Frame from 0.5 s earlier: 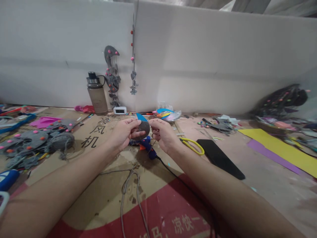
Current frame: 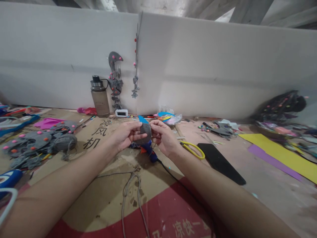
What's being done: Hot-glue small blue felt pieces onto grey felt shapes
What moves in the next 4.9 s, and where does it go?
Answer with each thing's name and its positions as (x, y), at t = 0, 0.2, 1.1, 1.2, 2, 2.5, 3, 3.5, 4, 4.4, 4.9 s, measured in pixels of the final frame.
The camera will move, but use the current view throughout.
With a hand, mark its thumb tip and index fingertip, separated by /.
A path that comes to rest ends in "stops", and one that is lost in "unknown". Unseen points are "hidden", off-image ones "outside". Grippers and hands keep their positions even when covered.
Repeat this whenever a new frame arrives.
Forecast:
grey and blue crescent with trailing yarn: (145, 130) (145, 128) (144, 128) (144, 127) (145, 125) (144, 123) (147, 124) (129, 114) (107, 106) (115, 105) (128, 124)
blue hot glue gun: (147, 147) (147, 147) (147, 147) (147, 147) (147, 147) (147, 147) (147, 147) (147, 147) (147, 147) (142, 145) (156, 126)
left hand: (142, 124)/(143, 123) (142, 124)/(144, 123) (141, 123)/(144, 122) (142, 123)/(143, 122) (145, 123)/(146, 125) (146, 126)/(150, 124) (146, 126)/(147, 123) (126, 112)/(126, 113) (102, 103)/(101, 102) (109, 105)/(109, 104) (125, 120)/(125, 120)
right hand: (150, 125)/(152, 125) (150, 125)/(151, 125) (150, 130)/(148, 123) (149, 130)/(148, 123) (148, 132)/(145, 126) (145, 131)/(144, 127) (148, 129)/(147, 128) (143, 131)/(141, 131) (135, 150)/(134, 157) (146, 152)/(149, 152) (149, 136)/(150, 132)

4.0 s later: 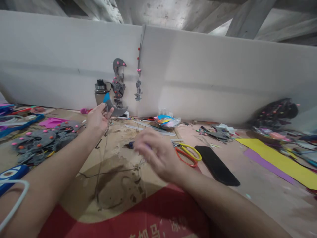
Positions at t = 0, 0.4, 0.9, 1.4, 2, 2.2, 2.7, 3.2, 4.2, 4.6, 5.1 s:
grey and blue crescent with trailing yarn: (110, 108) (118, 107) (129, 125) (133, 126) (135, 127) (134, 126) (134, 126) (134, 127) (127, 108) (143, 117) (143, 123)
blue hot glue gun: (131, 145) (142, 145) (156, 128) (148, 132) (147, 133) (148, 133) (148, 133) (149, 132) (147, 139) (154, 146) (154, 146)
left hand: (106, 105)/(105, 104) (113, 107)/(113, 106) (127, 122)/(126, 122) (133, 125)/(133, 125) (135, 126)/(134, 125) (135, 126)/(134, 125) (134, 125)/(134, 125) (134, 126)/(134, 125) (125, 108)/(125, 106) (139, 120)/(141, 116) (142, 123)/(144, 122)
right hand: (137, 146)/(136, 154) (146, 153)/(149, 152) (149, 137)/(150, 134) (144, 139)/(144, 135) (143, 139)/(143, 135) (144, 140)/(142, 136) (144, 139)/(143, 135) (145, 138)/(145, 136) (146, 140)/(154, 147) (138, 127)/(144, 122) (149, 127)/(145, 124)

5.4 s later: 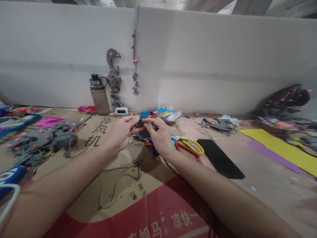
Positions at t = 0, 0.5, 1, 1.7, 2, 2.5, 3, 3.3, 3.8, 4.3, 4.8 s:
grey and blue crescent with trailing yarn: (142, 120) (144, 124) (144, 125) (145, 126) (142, 127) (144, 126) (141, 121) (141, 122) (143, 123) (142, 124) (142, 126)
left hand: (140, 117)/(141, 119) (142, 119)/(143, 120) (142, 120)/(144, 121) (142, 120)/(143, 121) (141, 119)/(142, 120) (144, 123)/(139, 122) (143, 123)/(141, 125) (146, 123)/(142, 124) (146, 124)/(146, 123) (141, 121)/(142, 122) (140, 122)/(142, 123)
right hand: (146, 124)/(143, 120) (152, 119)/(152, 120) (150, 119)/(149, 121) (149, 120)/(150, 122) (147, 121)/(148, 123) (149, 120)/(149, 123) (144, 123)/(141, 123) (146, 123)/(147, 122) (148, 122)/(149, 120) (147, 125)/(149, 120) (148, 126)/(147, 123)

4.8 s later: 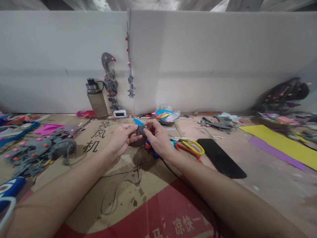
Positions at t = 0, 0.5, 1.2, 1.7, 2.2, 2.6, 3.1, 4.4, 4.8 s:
grey and blue crescent with trailing yarn: (140, 130) (141, 130) (140, 131) (141, 132) (136, 127) (117, 120) (116, 125) (122, 125) (123, 124)
blue hot glue gun: (151, 147) (151, 147) (151, 147) (151, 147) (151, 147) (151, 147) (146, 143) (150, 132) (141, 127)
left hand: (138, 126)/(140, 127) (138, 126)/(140, 127) (138, 127)/(141, 128) (139, 128)/(140, 130) (135, 123)/(135, 125) (114, 116)/(114, 118) (114, 120)/(114, 122) (121, 121)/(121, 123) (123, 121)/(121, 123)
right hand: (146, 130)/(145, 127) (146, 130)/(146, 127) (146, 131)/(145, 128) (146, 131)/(146, 129) (144, 132)/(144, 126) (123, 156)/(124, 161) (148, 147)/(153, 144) (149, 140)/(149, 135) (139, 134)/(139, 131)

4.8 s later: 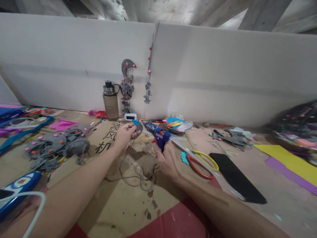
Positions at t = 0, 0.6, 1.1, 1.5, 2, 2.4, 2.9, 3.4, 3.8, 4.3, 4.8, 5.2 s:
grey and blue crescent with trailing yarn: (138, 127) (140, 128) (140, 128) (141, 128) (141, 127) (138, 125) (143, 119) (154, 128) (156, 131) (157, 132) (157, 134) (156, 136)
blue hot glue gun: (159, 134) (156, 136) (156, 137) (158, 136) (160, 135) (164, 134) (155, 144) (166, 154) stops
left hand: (138, 125)/(135, 126) (142, 127)/(140, 129) (142, 129)/(141, 128) (141, 128)/(140, 128) (141, 128)/(139, 126) (138, 123)/(136, 124) (142, 121)/(143, 120) (153, 129)/(154, 129) (157, 131)/(155, 131) (158, 132)/(157, 132) (156, 131)/(155, 133) (154, 132)/(153, 133)
right hand: (156, 140)/(155, 137) (154, 145)/(153, 139) (154, 145)/(153, 138) (155, 144)/(155, 139) (157, 147)/(157, 140) (159, 140)/(160, 138) (158, 139)/(162, 142) (158, 133)/(159, 133) (163, 130)/(162, 132) (163, 130)/(164, 133) (162, 133)/(164, 134) (162, 134)/(164, 133)

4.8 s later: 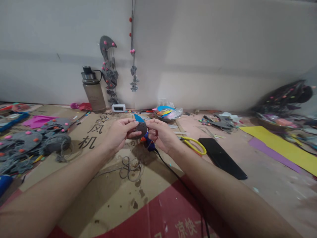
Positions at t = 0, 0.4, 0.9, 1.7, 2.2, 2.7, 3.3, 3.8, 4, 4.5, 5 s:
right hand: (146, 123)/(149, 124) (146, 124)/(149, 124) (146, 124)/(147, 123) (147, 126)/(147, 123) (147, 126)/(147, 122) (147, 126)/(149, 126) (149, 124)/(147, 123) (145, 129)/(143, 127) (144, 129)/(143, 127) (146, 129)/(141, 124) (146, 130)/(139, 124)

